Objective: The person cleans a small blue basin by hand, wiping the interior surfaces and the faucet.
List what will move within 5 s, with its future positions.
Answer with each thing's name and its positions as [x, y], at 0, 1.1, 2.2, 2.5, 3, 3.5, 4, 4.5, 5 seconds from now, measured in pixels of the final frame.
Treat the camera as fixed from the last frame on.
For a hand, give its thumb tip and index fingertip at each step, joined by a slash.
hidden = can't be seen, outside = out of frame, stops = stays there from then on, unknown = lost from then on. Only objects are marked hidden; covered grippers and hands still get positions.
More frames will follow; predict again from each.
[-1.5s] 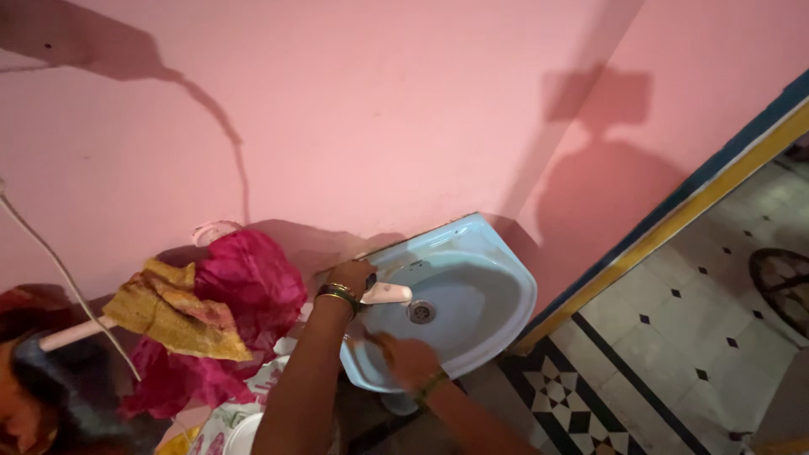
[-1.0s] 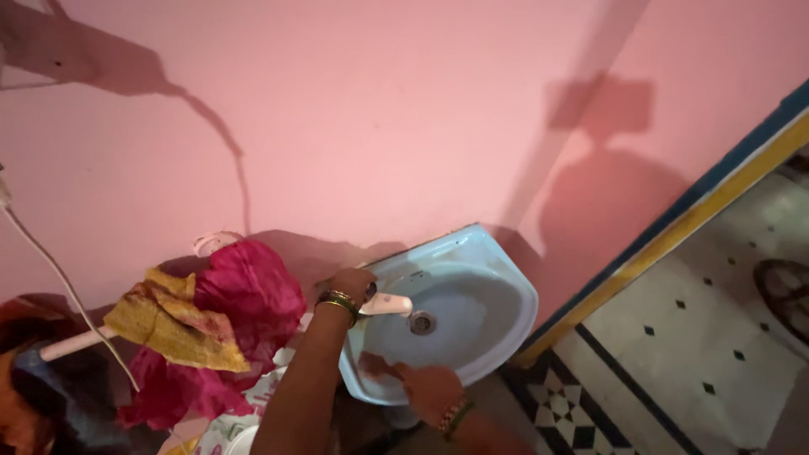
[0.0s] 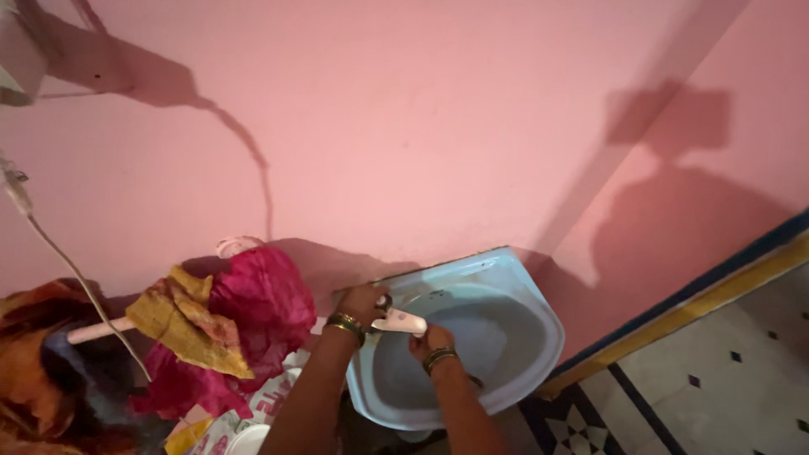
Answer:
left hand: [383, 315]/[386, 294] [364, 284]/[363, 291] [412, 334]/[414, 329] [414, 325]/[419, 325] [405, 321]/[415, 320] [428, 323]/[439, 325] [422, 324]/[428, 327] [424, 330]/[427, 330] [457, 376]/[459, 374]
right hand: [418, 329]/[418, 326] [405, 288]/[404, 290] [443, 337]/[450, 349] [434, 320]/[421, 322] [432, 318]/[424, 317] [429, 312]/[423, 316] [489, 278]/[486, 278] [433, 318]/[431, 321] [469, 369]/[467, 372]

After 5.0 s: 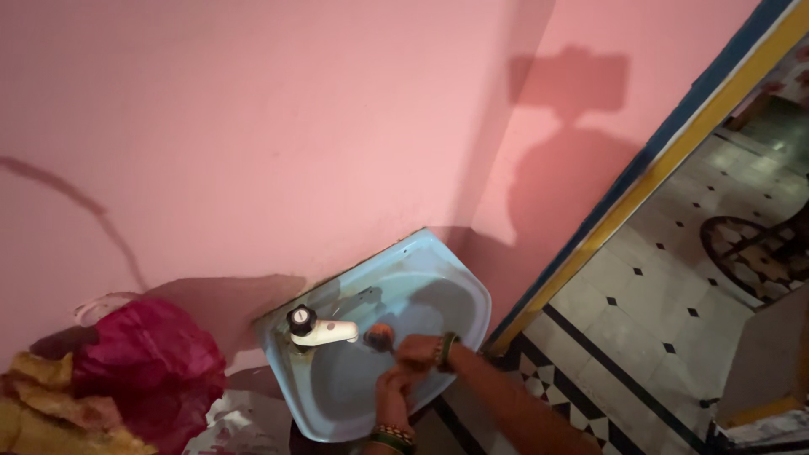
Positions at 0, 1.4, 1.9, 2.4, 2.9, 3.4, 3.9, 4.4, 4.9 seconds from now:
dark-handled scrub brush with orange bristles: [383, 340] [450, 308] [389, 331] [386, 339] [386, 330] [411, 343] [358, 355] [346, 368] [386, 354]
left hand: [398, 369]/[400, 366] [314, 311]/[313, 302] [324, 314]/[320, 301] [322, 317]/[316, 304] [316, 317]/[314, 307] [321, 317]/[312, 305] [326, 325]/[307, 305] [320, 317]/[306, 299] [320, 316]/[307, 299]
right hand: [409, 357]/[408, 362] [465, 302]/[464, 300] [401, 330]/[395, 326] [394, 340]/[388, 339] [407, 330]/[402, 328] [408, 345]/[417, 344] [375, 355]/[370, 352] [364, 361]/[363, 362] [388, 354]/[399, 354]

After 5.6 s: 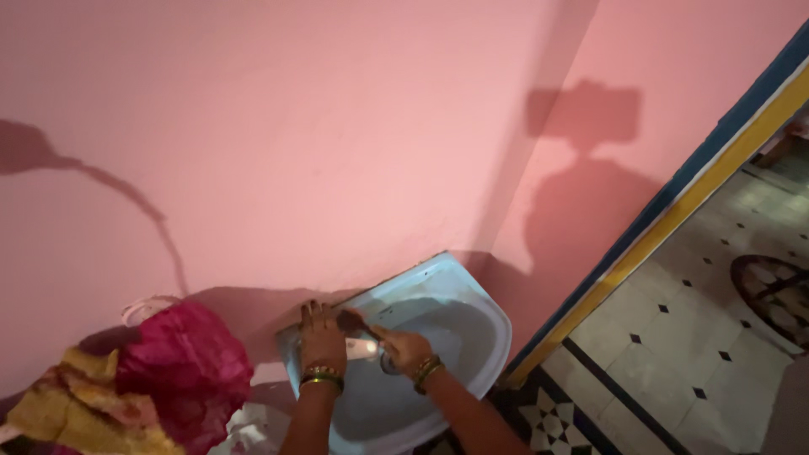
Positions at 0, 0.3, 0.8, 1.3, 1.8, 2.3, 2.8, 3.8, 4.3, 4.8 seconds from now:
dark-handled scrub brush with orange bristles: [362, 327] [467, 283] [428, 295] [454, 282] [499, 319] [477, 346] [477, 322] [446, 322] [407, 324] [417, 336]
left hand: [348, 338]/[325, 304] [342, 335]/[323, 303] [345, 335]/[321, 302] [338, 334]/[321, 302] [337, 331]/[327, 303] [329, 339]/[331, 304] [326, 336]/[327, 312] [338, 345]/[317, 316] [330, 338]/[319, 319] [332, 334]/[323, 316]
right hand: [386, 339]/[380, 325] [463, 297]/[463, 285] [437, 307]/[438, 306] [452, 298]/[450, 278] [503, 344]/[507, 319] [479, 354]/[475, 345] [476, 328]/[489, 331] [453, 312]/[452, 309] [421, 319]/[425, 317] [425, 339]/[421, 335]

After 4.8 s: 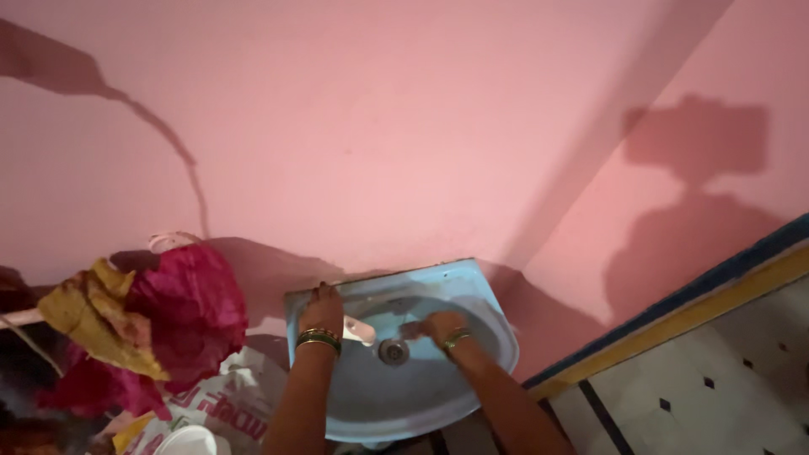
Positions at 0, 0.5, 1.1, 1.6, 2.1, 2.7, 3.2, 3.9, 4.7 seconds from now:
dark-handled scrub brush with orange bristles: [415, 330] [377, 355] [393, 375] [364, 386] [348, 376] [352, 365] [377, 355] [362, 369] [384, 329]
left hand: [333, 305]/[329, 286] [332, 309]/[331, 283] [333, 310]/[340, 301] [329, 310]/[336, 300] [329, 312]/[336, 303] [326, 307]/[326, 290] [327, 311]/[324, 291] [332, 312]/[327, 285] [332, 304]/[328, 295]
right hand: [421, 335]/[419, 330] [390, 358]/[385, 355] [395, 372]/[403, 371] [380, 385]/[382, 384] [366, 377]/[370, 376] [367, 366]/[371, 367] [387, 356]/[390, 356] [372, 370]/[365, 361] [397, 338]/[397, 339]

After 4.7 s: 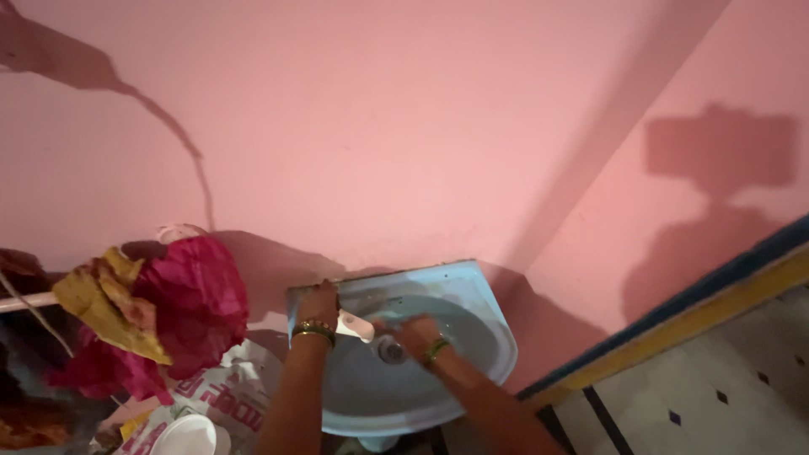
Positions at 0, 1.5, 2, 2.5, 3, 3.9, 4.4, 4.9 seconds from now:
dark-handled scrub brush with orange bristles: [384, 329] [403, 375] [353, 388] [376, 304] [482, 291] [455, 286] [427, 295] [448, 291]
right hand: [397, 338]/[397, 339] [422, 366]/[425, 365] [374, 393]/[375, 387] [397, 325]/[388, 309] [461, 304]/[458, 293] [470, 306]/[464, 289] [434, 316]/[431, 303] [461, 304]/[458, 295]

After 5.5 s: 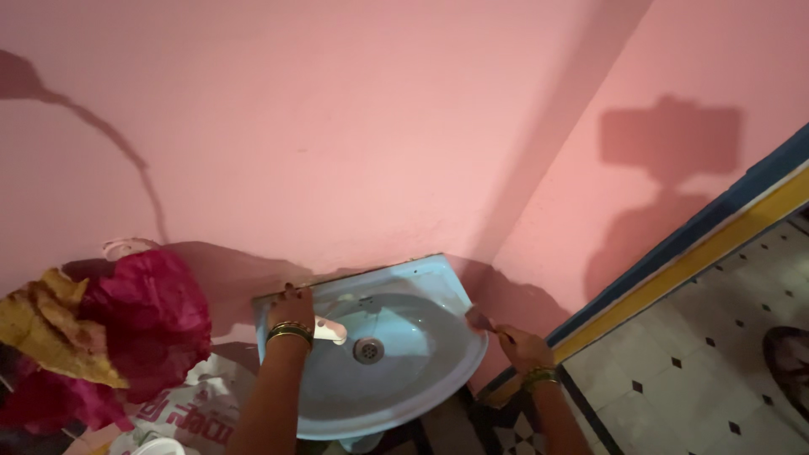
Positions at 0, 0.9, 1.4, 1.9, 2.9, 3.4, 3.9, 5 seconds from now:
dark-handled scrub brush with orange bristles: [485, 325] [313, 364] [280, 367] [273, 411] [298, 388] [340, 386] [395, 354] [383, 346]
left hand: [306, 319]/[301, 289] [298, 311]/[298, 298] [289, 318]/[296, 298] [292, 319]/[296, 292] [304, 315]/[301, 291] [288, 321]/[293, 298] [293, 309]/[296, 299] [301, 311]/[296, 303]
right hand: [498, 333]/[495, 325] [339, 367]/[331, 356] [281, 386]/[278, 361] [290, 442]/[288, 409] [303, 399]/[314, 395] [340, 388]/[349, 386] [389, 357]/[394, 362] [336, 326]/[328, 323]

